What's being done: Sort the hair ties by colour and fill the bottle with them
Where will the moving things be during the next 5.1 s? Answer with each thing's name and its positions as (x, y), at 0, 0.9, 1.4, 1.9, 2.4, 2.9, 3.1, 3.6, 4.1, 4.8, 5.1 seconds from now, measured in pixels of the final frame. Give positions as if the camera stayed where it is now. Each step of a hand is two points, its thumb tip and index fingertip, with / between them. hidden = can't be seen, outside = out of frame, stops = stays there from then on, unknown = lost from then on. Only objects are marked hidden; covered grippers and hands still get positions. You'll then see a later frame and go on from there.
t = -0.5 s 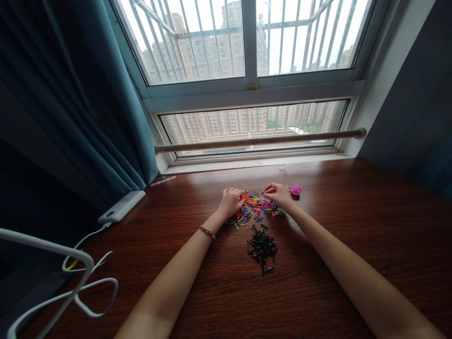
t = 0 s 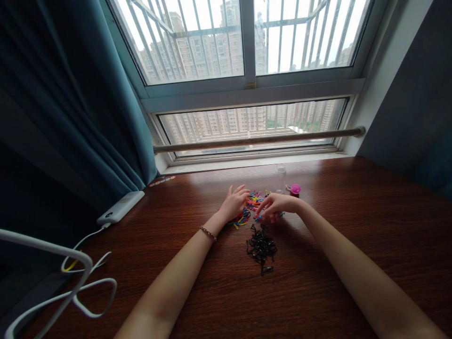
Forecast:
left hand: (245, 200)/(252, 198) (243, 196)/(246, 195) (245, 199)/(246, 199) (244, 200)/(244, 202) (242, 195)/(243, 196) (254, 217)/(253, 217) (252, 216)/(250, 215) (252, 212)/(250, 212) (252, 201)/(251, 203) (252, 199)/(254, 201) (248, 202)/(255, 199)
right hand: (263, 217)/(257, 215) (269, 196)/(260, 194) (268, 195)/(263, 195) (267, 195)/(263, 195) (262, 221)/(257, 220) (265, 196)/(259, 199) (266, 201)/(262, 205) (266, 196)/(259, 198) (268, 217)/(260, 214) (257, 201)/(254, 197) (258, 194)/(254, 197)

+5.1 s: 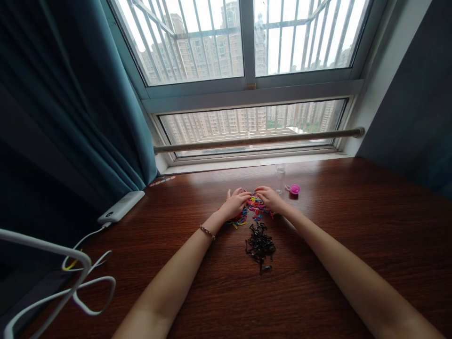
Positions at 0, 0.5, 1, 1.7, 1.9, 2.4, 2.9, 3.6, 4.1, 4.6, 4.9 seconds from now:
left hand: (247, 202)/(254, 198) (247, 202)/(253, 199) (246, 196)/(248, 195) (262, 222)/(263, 222) (257, 207)/(265, 205) (249, 204)/(249, 204) (245, 200)/(249, 195) (247, 203)/(248, 203) (244, 200)/(252, 200) (244, 197)/(247, 198) (242, 197)/(249, 197)
right hand: (257, 194)/(253, 197) (261, 186)/(260, 193) (263, 196)/(262, 200) (272, 202)/(265, 202) (272, 203)/(265, 204) (264, 194)/(263, 194) (263, 194)/(266, 194) (267, 220)/(261, 219) (262, 206)/(261, 205) (260, 197)/(254, 198) (258, 202)/(252, 201)

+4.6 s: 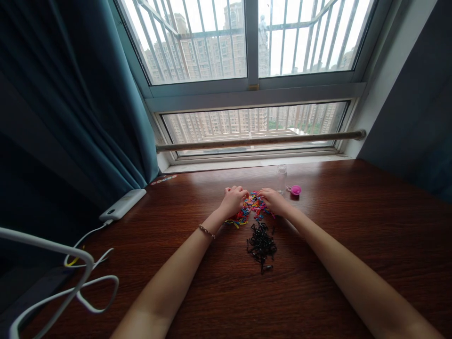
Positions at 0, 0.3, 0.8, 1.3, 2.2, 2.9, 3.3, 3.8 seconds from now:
left hand: (245, 197)/(249, 198) (244, 197)/(251, 197) (248, 199)/(247, 199) (248, 199)/(250, 198) (249, 195)/(250, 195) (259, 228)/(256, 232) (251, 201)/(255, 197) (243, 197)/(245, 198)
right hand: (262, 197)/(256, 198) (259, 202)/(253, 201) (262, 195)/(259, 196) (272, 228)/(267, 229) (257, 201)/(250, 190) (259, 204)/(251, 205) (259, 201)/(252, 201) (262, 195)/(258, 195)

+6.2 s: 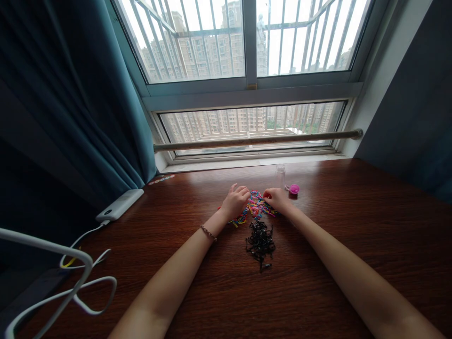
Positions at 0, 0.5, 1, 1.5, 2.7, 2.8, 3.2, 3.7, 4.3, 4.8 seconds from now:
black hair tie: hidden (266, 195) (270, 229) (274, 259) stops
left hand: (249, 200)/(253, 198) (254, 205)/(261, 198) (251, 203)/(255, 199) (248, 199)/(249, 195) (259, 223)/(262, 218) (259, 224)/(262, 219) (261, 210)/(261, 210) (256, 199)/(257, 199) (264, 210)/(268, 206) (257, 206)/(260, 207)
right hand: (265, 197)/(264, 199) (268, 194)/(267, 194) (270, 223)/(266, 222) (266, 209)/(265, 206) (269, 197)/(261, 196) (269, 195)/(261, 195) (265, 192)/(262, 192) (259, 204)/(256, 205) (275, 195)/(270, 195) (276, 199)/(272, 199)

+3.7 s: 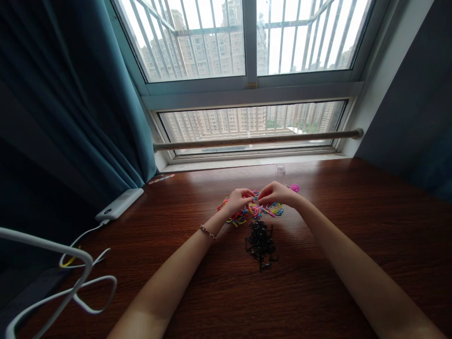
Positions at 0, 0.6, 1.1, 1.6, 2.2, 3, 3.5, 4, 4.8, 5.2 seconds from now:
left hand: (256, 199)/(256, 198) (263, 210)/(268, 206) (257, 205)/(260, 207) (254, 204)/(257, 206) (262, 208)/(263, 209) (249, 196)/(249, 198) (245, 191)/(245, 194) (242, 190)/(242, 193) (240, 216)/(237, 197) (239, 212)/(237, 198)
right hand: (258, 204)/(256, 204) (275, 195)/(270, 195) (276, 198)/(272, 199) (273, 197)/(270, 196) (273, 196)/(269, 197) (265, 218)/(257, 218) (270, 193)/(268, 192) (262, 195)/(261, 195) (273, 203)/(273, 202) (267, 191)/(259, 184)

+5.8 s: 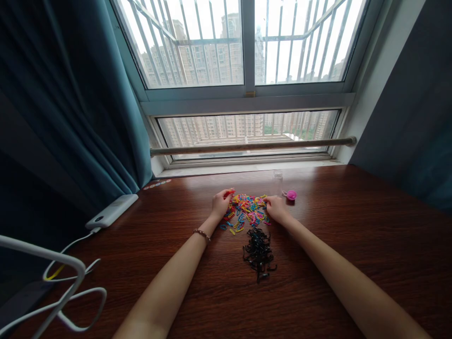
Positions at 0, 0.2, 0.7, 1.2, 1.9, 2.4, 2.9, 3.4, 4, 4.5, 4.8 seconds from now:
pile of colourful hair ties: (247, 209) (238, 208) (236, 207) (240, 205) (240, 209) (240, 209) (239, 208) (235, 206) (242, 204) stops
left hand: (233, 194)/(234, 193) (226, 193)/(228, 191) (228, 212)/(234, 198) (232, 194)/(233, 187) (227, 205)/(226, 196) (233, 222)/(238, 203) (234, 206)/(237, 194) (225, 220)/(230, 212) (220, 227)/(222, 226) (232, 231)/(242, 222) (236, 232)/(239, 230)
right hand: (268, 203)/(261, 201) (258, 205)/(249, 202) (244, 209)/(241, 204) (253, 190)/(248, 187) (255, 200)/(250, 191) (254, 215)/(251, 205) (250, 203)/(248, 204) (249, 209)/(245, 211) (254, 223)/(253, 219) (257, 221)/(257, 222) (252, 200)/(249, 191)

